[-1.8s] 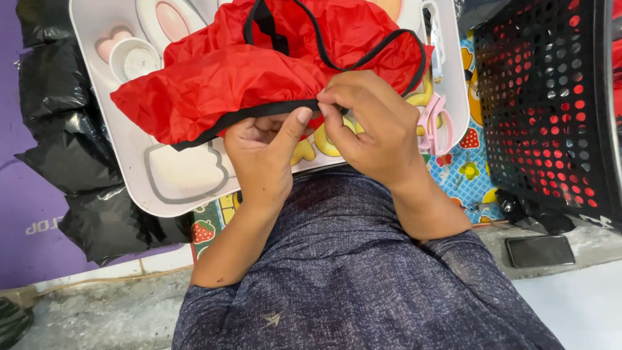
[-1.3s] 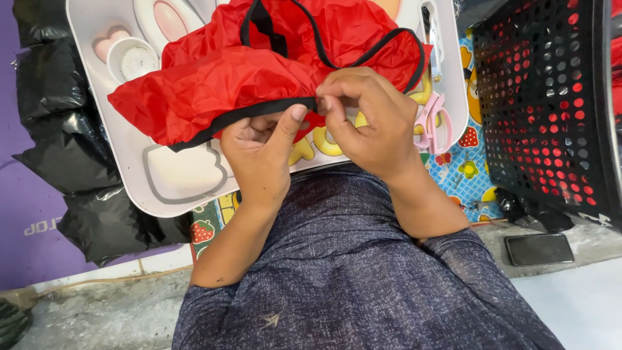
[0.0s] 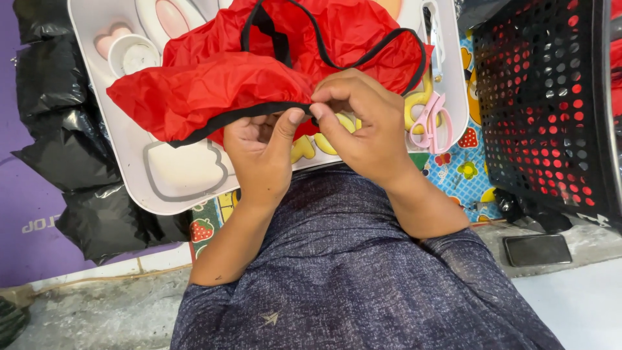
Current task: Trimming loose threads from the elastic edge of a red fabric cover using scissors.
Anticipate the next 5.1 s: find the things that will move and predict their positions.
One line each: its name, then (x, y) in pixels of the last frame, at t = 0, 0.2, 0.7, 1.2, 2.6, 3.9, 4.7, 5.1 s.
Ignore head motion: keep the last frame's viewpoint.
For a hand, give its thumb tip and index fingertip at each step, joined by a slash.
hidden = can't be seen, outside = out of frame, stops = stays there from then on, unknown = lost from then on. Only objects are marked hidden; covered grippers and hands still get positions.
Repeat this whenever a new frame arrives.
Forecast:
red fabric cover with black trim: (270, 68) (271, 68) (271, 67) (269, 69) (266, 66) (260, 62) (247, 58) (242, 59)
pink-handled scissors: (435, 88) (435, 88) (435, 88) (435, 88) (435, 88) (455, 99) (382, 106) (372, 101)
left hand: (299, 108)/(286, 97) (297, 108)/(285, 99) (308, 110)/(293, 103) (299, 105)/(280, 99) (277, 102)/(263, 85) (260, 83)/(258, 105) (265, 81)/(261, 77) (263, 82)/(261, 76)
right hand: (315, 103)/(314, 97) (328, 96)/(325, 99) (320, 97)/(319, 101) (321, 98)/(320, 101) (316, 110)/(307, 97) (448, 134)/(457, 137) (402, 126)/(412, 118) (399, 118)/(409, 110)

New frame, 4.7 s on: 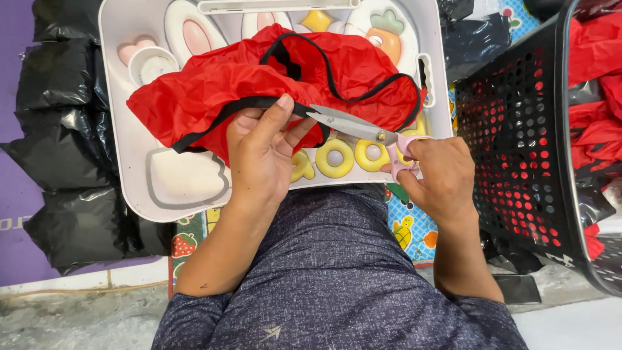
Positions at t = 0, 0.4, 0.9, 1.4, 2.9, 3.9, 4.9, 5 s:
red fabric cover with black trim: (272, 82) (268, 82) (264, 84) (260, 85) (255, 82) (248, 89) stops
right hand: (397, 157)/(408, 151) (396, 149)/(406, 143) (400, 149)/(408, 139) (396, 152)/(403, 146) (396, 152)/(402, 150) (407, 149)/(410, 148) stops

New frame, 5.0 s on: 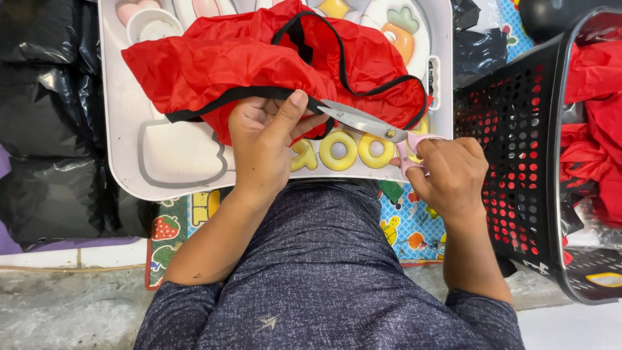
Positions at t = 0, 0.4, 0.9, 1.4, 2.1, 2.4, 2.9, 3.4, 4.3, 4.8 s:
red fabric cover with black trim: (273, 67) (289, 65) (289, 70) (280, 74) (300, 77) (302, 78) stops
pink-handled scissors: (391, 134) (487, 112) (437, 126) stops
left hand: (300, 96)/(300, 90) (304, 98)/(282, 81) (313, 102)/(308, 105) (306, 112)/(311, 116) (310, 116)/(308, 112) (312, 121)/(310, 119) (313, 120)/(310, 118) (313, 120)/(312, 116) (313, 120)/(311, 110) (311, 121)/(307, 111)
right hand: (419, 152)/(420, 148) (446, 142)/(471, 141) (415, 160)/(446, 157) (435, 148)/(450, 129) (340, 122)/(337, 124) (342, 124)/(339, 127) (342, 123)/(336, 129) (347, 120)/(336, 126) (347, 125)/(339, 130) (346, 125)/(339, 132)

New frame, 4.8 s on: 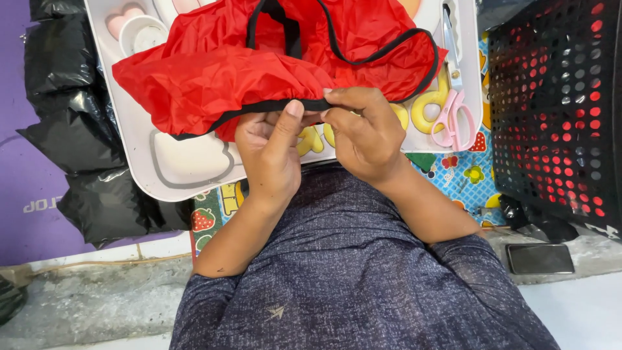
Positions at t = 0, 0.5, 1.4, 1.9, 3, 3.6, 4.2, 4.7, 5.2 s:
red fabric cover with black trim: (278, 63) (280, 64) (283, 62) (282, 63) (279, 66) (276, 67) (277, 70) (255, 75) (260, 68)
left hand: (296, 105)/(292, 95) (312, 110)/(291, 96) (313, 112)/(296, 95) (310, 109)/(295, 94) (291, 110)/(272, 95) (310, 112)/(302, 105) (225, 103)/(235, 96) (205, 104)/(209, 101) (310, 117)/(257, 72)
right hand: (329, 106)/(322, 114) (319, 107)/(329, 104) (324, 97)/(323, 99) (326, 98)/(324, 97) (313, 110)/(319, 113) (324, 100)/(322, 104) (335, 104)/(340, 107) (337, 118)/(342, 120) (319, 121)/(324, 115)

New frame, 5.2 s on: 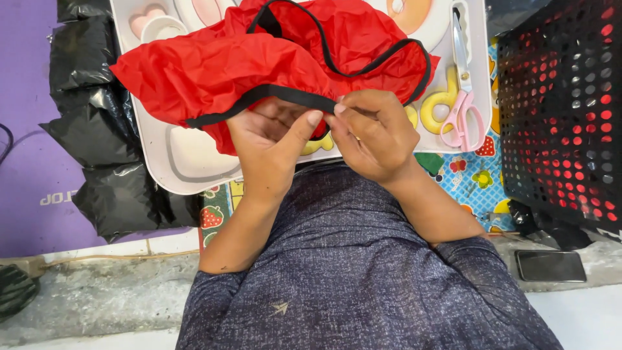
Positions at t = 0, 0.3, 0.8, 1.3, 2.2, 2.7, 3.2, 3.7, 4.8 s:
red fabric cover with black trim: (275, 62) (278, 61) (282, 61) (279, 71) (264, 69) (253, 70) (257, 70) (249, 70) (251, 70)
pink-handled scissors: (465, 84) (465, 84) (465, 84) (465, 84) (465, 82) (467, 87) (489, 87) (396, 109) (388, 102)
left hand: (320, 112)/(271, 67) (316, 109)/(260, 71) (321, 103)/(288, 76) (316, 96)/(301, 93) (291, 89)/(280, 86) (286, 86)/(276, 86) (288, 92)/(279, 91) (278, 94)/(269, 93) (280, 93)/(273, 83)
right hand: (329, 113)/(334, 108) (336, 109)/(334, 104) (339, 92)/(336, 98) (343, 96)/(344, 99) (471, 100)/(485, 104) (458, 125)/(474, 136) (444, 137)/(465, 122) (399, 142)/(417, 134) (410, 127)/(417, 116)

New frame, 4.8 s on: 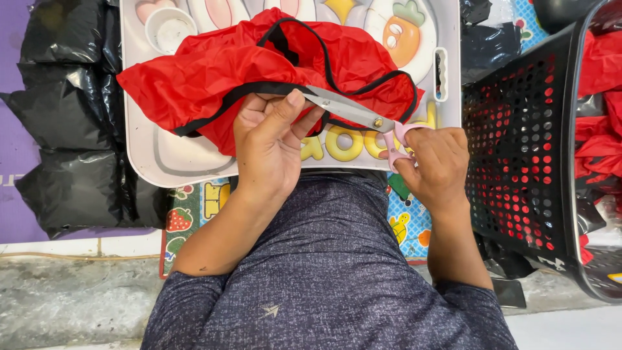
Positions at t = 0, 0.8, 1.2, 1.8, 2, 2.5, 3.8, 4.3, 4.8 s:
pink-handled scissors: (379, 123) (393, 118) (378, 127) (397, 121) (384, 126) (386, 121) (387, 121) (386, 121) (411, 116)
left hand: (293, 95)/(286, 86) (295, 97)/(285, 88) (294, 99)/(286, 91) (293, 98)/(285, 90) (293, 100)/(286, 91) (294, 101)/(286, 92) (293, 100)/(287, 90) (289, 98)/(284, 86) (284, 93)/(275, 77)
right hand: (399, 147)/(406, 138) (396, 150)/(407, 145) (395, 152)/(399, 144) (393, 153)/(409, 146) (398, 150)/(406, 145) (410, 141)/(415, 134) (410, 144)/(410, 137) (408, 142)/(414, 133) (413, 139)/(423, 136)

